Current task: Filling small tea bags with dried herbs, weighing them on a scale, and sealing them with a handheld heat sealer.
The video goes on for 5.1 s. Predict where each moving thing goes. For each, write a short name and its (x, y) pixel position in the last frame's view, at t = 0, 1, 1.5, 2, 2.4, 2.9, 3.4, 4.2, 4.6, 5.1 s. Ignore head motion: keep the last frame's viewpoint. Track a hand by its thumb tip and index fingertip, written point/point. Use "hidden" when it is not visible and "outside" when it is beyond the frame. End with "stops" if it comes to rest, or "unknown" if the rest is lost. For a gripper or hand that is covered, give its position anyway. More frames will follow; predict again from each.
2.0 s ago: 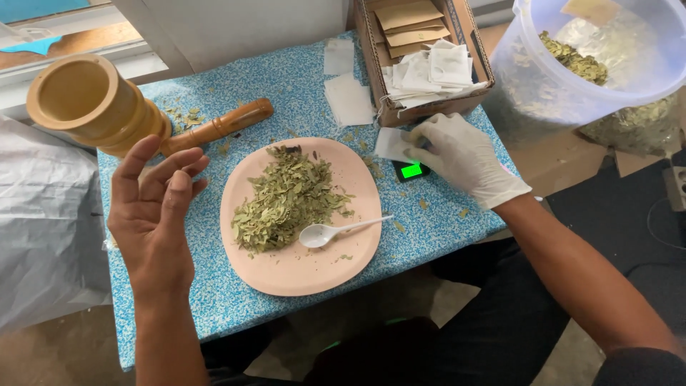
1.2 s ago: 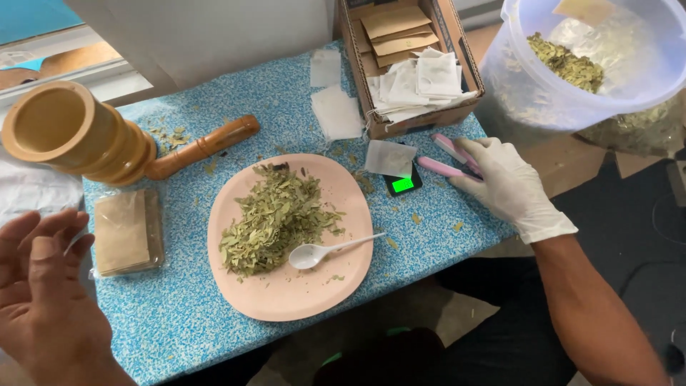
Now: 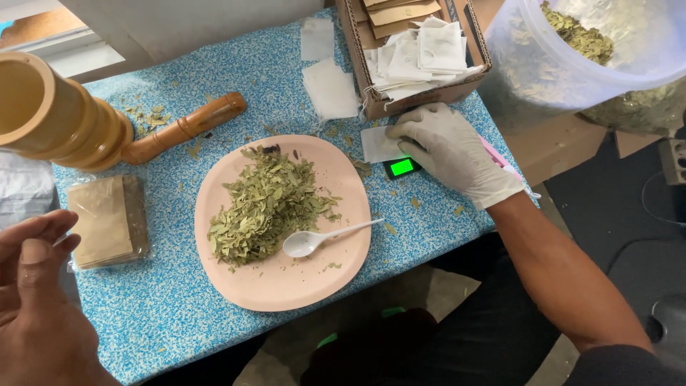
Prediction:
herb-filled white tea bag: (382, 144) (380, 143) (380, 143) (394, 127) (400, 137) (376, 173) (367, 146) (252, 195) (296, 178) (372, 155)
left hand: (34, 239)/(47, 221) (38, 238)/(47, 224) (47, 234)/(54, 218) (46, 230)/(46, 217) (119, 216)/(118, 202) (359, 190)/(346, 164) (355, 160)/(353, 157) (228, 202)/(233, 198) (268, 191)/(278, 182) (358, 161)/(362, 154)
right hand: (398, 143)/(390, 137) (395, 139)/(398, 133) (398, 142)/(397, 132) (419, 124)/(413, 126) (419, 136)/(411, 142) (387, 176)/(381, 179) (392, 160)/(402, 116) (326, 184)/(322, 183) (314, 204)/(319, 148) (389, 161)/(387, 152)

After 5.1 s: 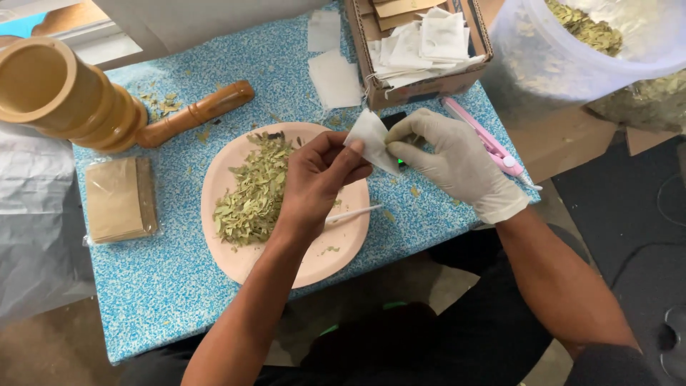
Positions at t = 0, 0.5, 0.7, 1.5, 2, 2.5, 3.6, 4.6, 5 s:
herb-filled white tea bag: (372, 140) (395, 136) (394, 145) (391, 139) (389, 137) (390, 140) (391, 129) stops
left hand: (357, 144)/(362, 139) (239, 158)/(232, 136) (187, 172)/(181, 154) (81, 216)/(86, 206) (75, 218)/(80, 209) (77, 217)/(85, 209) (72, 223)/(78, 213) (74, 216)/(77, 206) (75, 216)/(81, 206)
right hand: (388, 147)/(387, 138) (412, 135)/(415, 135) (412, 136)/(414, 132) (408, 137)/(400, 132) (407, 139)/(401, 141) (398, 128)/(392, 122) (401, 146)/(397, 142) (405, 149)/(407, 121) (406, 135)/(402, 112)

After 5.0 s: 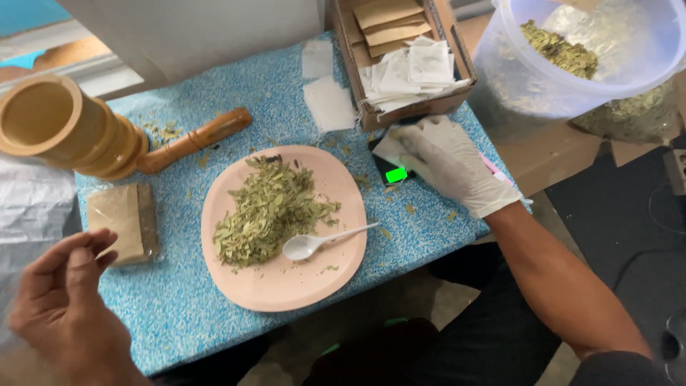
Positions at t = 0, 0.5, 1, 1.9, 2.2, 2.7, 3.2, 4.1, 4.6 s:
herb-filled white tea bag: (389, 148) (345, 174) (286, 182) (226, 172) (260, 183) (230, 192) (219, 180) (304, 208) (290, 201)
left hand: (79, 246)/(85, 235) (284, 197)/(278, 157) (271, 201)/(268, 187) (209, 191)/(199, 181) (239, 197)/(231, 190) (207, 187)/(205, 185) (189, 192)/(187, 184) (304, 227)/(309, 208) (293, 214)/(291, 199)
right hand: (400, 155)/(395, 134) (361, 174)/(333, 123) (304, 197)/(295, 140) (300, 218)/(279, 173) (297, 196)/(283, 166) (294, 215)/(299, 229) (298, 209)/(288, 175) (327, 197)/(293, 168) (320, 196)/(307, 172)

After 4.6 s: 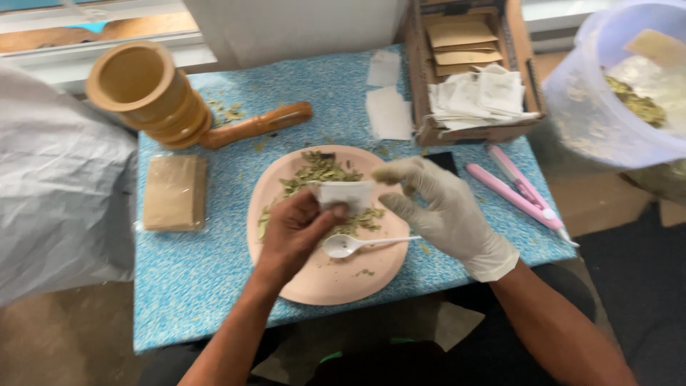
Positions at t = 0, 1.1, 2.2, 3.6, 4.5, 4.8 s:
herb-filled white tea bag: (345, 198) (319, 181) (335, 188) (332, 203) (331, 230) (329, 244)
pink handheld heat sealer: (516, 189) (512, 183) (349, 179) (350, 202) (344, 229) (342, 225)
left hand: (347, 211)/(346, 197) (311, 200)/(321, 181) (325, 206)/(334, 188) (301, 219)/(314, 192) (305, 218)/(313, 219) (298, 217)/(316, 207)
right hand: (379, 198)/(371, 173) (513, 206)/(517, 162) (358, 197)/(342, 169) (364, 221)/(345, 187) (354, 244)/(346, 228) (359, 237)/(338, 222)

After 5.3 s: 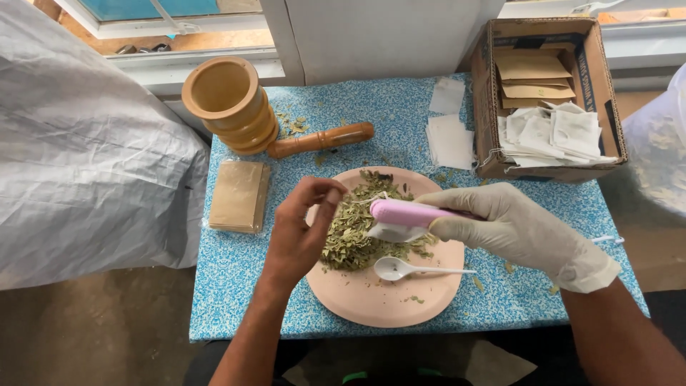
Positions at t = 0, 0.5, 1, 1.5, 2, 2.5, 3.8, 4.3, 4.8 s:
herb-filled white tea bag: (394, 229) (390, 227) (390, 238) (393, 237) (387, 212) (384, 216) (407, 269) (356, 219) (360, 224)
pink handheld heat sealer: (420, 214) (414, 212) (409, 222) (412, 220) (407, 220) (404, 224) (430, 259) (554, 225) (573, 226)
left hand: (336, 195)/(345, 194) (390, 237)/(394, 204) (385, 236)/(394, 224) (387, 236)/(396, 228) (400, 241)/(407, 221) (394, 238)/(401, 223) (416, 271)/(421, 261) (361, 226)/(370, 217) (368, 229)/(376, 227)
right hand: (437, 227)/(412, 211) (425, 230)/(405, 199) (419, 244)/(402, 200) (422, 242)/(409, 199) (414, 239)/(407, 202) (412, 242)/(407, 205) (438, 269)/(427, 239) (541, 242)/(516, 200) (562, 240)/(578, 229)

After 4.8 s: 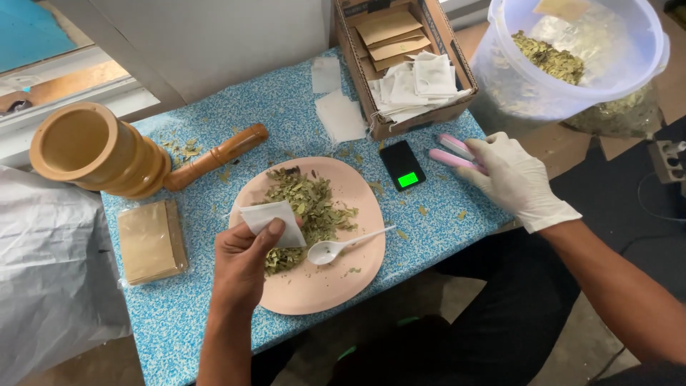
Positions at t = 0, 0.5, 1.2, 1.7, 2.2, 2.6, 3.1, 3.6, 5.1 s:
herb-filled white tea bag: (273, 223) (297, 242) (290, 240) (306, 213) (424, 70) hidden hidden hidden hidden
empty white tea bag: hidden hidden hidden hidden hidden hidden (342, 116) (297, 219) (299, 230)
left hand: (282, 225)/(292, 220) (299, 246)/(314, 245) (297, 248)/(311, 241) (300, 235)/(306, 213) (195, 222)/(203, 200) (205, 217)/(210, 199) (221, 221)/(225, 202) (293, 244)/(266, 186) (307, 239)/(300, 214)
right hand: (457, 171)/(468, 157) (447, 172)/(470, 165) (274, 236)/(246, 208) (304, 200)/(296, 194) (418, 65)/(429, 48) (340, 107)/(372, 123) (373, 105)/(363, 108) (308, 208)/(296, 207) (311, 239)/(300, 227)

